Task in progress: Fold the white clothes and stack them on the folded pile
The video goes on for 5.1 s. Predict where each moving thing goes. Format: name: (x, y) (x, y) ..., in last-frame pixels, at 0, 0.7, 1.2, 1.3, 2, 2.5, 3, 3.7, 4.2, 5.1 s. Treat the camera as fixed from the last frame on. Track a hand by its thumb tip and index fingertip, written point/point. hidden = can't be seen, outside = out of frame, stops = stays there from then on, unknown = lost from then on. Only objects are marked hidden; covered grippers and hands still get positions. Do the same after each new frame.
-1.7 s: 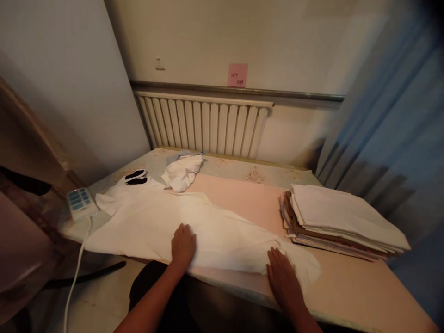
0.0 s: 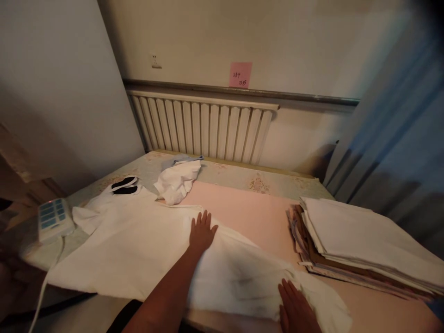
large cream-white garment: (191, 264) (181, 256) (181, 256) (181, 255) (181, 257) (182, 255) (182, 257) (181, 255) (181, 255) (229, 264)
left hand: (216, 226)/(211, 213) (219, 259)/(215, 242) (220, 263)/(217, 246) (220, 263)/(217, 246) (220, 263)/(218, 246) (220, 263)/(217, 246) (220, 263)/(217, 246) (221, 264)/(218, 246) (220, 263)/(218, 246) (265, 286)/(258, 262)
right hand: (282, 307)/(279, 288) (283, 305)/(279, 286) (326, 303)/(339, 291) (329, 301)/(342, 290) (313, 291)/(309, 286) (307, 281)/(306, 287) (311, 332)/(300, 311) (312, 331)/(301, 308) (302, 319)/(290, 295) outside/(353, 328)

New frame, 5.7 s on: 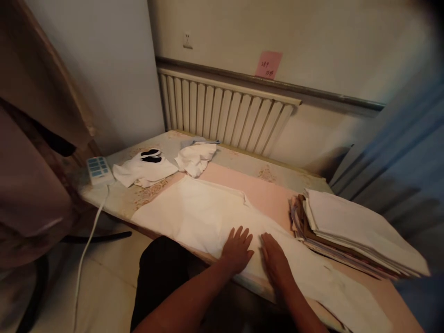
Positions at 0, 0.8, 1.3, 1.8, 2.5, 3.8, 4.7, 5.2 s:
large cream-white garment: (236, 228) (235, 229) (234, 229) (232, 229) (233, 229) (232, 230) (231, 230) (227, 225)
left hand: (254, 251)/(253, 234) (139, 212)/(135, 210) (140, 217)/(138, 221) (138, 219)/(134, 222) (137, 220)/(130, 224) (186, 212)/(179, 203) (179, 201)/(176, 192) (249, 249)/(253, 237)

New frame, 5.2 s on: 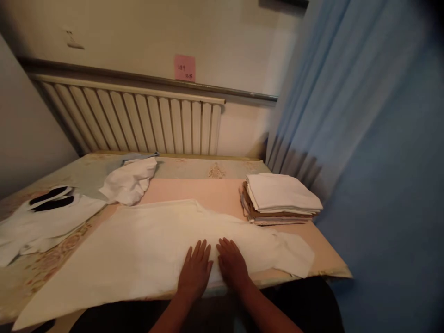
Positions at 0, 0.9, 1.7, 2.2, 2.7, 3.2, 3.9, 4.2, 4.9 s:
large cream-white garment: (182, 248) (180, 247) (183, 246) (186, 247) (179, 247) (160, 251) stops
left hand: (210, 260)/(212, 245) (210, 261)/(212, 247) (209, 262)/(212, 248) (231, 269)/(234, 253) (193, 239)/(206, 234) (165, 240)/(187, 244) (167, 257)/(163, 259) (167, 253)/(165, 254) (169, 249)/(173, 235)
right hand: (223, 257)/(216, 246) (273, 270)/(274, 268) (271, 251)/(274, 262) (270, 252)/(265, 259) (233, 265)/(231, 256) (218, 286)/(211, 267) (213, 285)/(203, 264) (213, 287)/(202, 267) (212, 287)/(202, 269)

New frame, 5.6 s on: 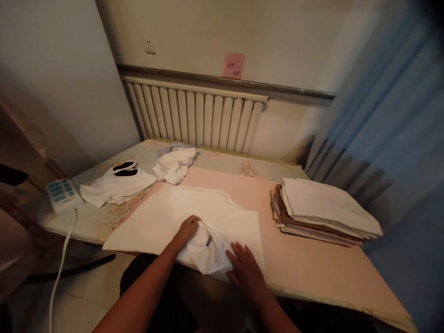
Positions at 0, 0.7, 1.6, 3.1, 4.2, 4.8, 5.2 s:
left hand: (197, 223)/(201, 223) (204, 222)/(206, 222) (230, 238)/(234, 230) (212, 236)/(210, 222) stops
right hand: (234, 271)/(227, 252) (232, 265)/(232, 244) (228, 271)/(223, 248) (229, 270)/(224, 251) (243, 274)/(247, 253) (241, 233)/(241, 220) (245, 232)/(248, 220)

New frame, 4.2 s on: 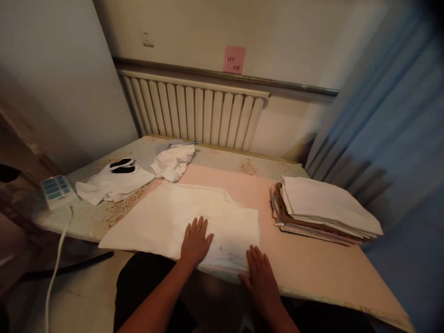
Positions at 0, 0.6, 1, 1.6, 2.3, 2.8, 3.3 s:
left hand: (211, 234)/(207, 220) (211, 234)/(208, 220) (210, 234)/(209, 220) (211, 236)/(209, 220) (209, 236)/(206, 222) (192, 236)/(196, 227) (115, 246)/(116, 251)
right hand: (241, 273)/(246, 252) (240, 231)/(240, 219) (244, 231)/(247, 219) (244, 233)/(246, 222) (224, 242)/(221, 230) (208, 239)/(202, 229) (203, 241)/(201, 228)

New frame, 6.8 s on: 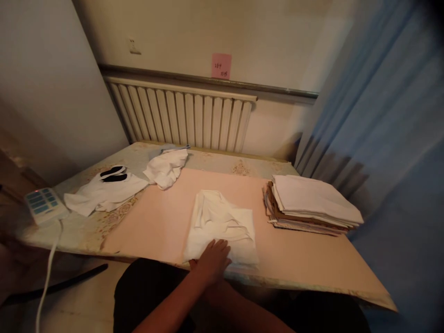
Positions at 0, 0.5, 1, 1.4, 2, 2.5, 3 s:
left hand: (229, 260)/(231, 249) (182, 242)/(186, 241) (187, 247)/(186, 248) (187, 250)/(187, 246) (185, 248)/(185, 248) (206, 248)/(210, 241) (205, 252)/(213, 242)

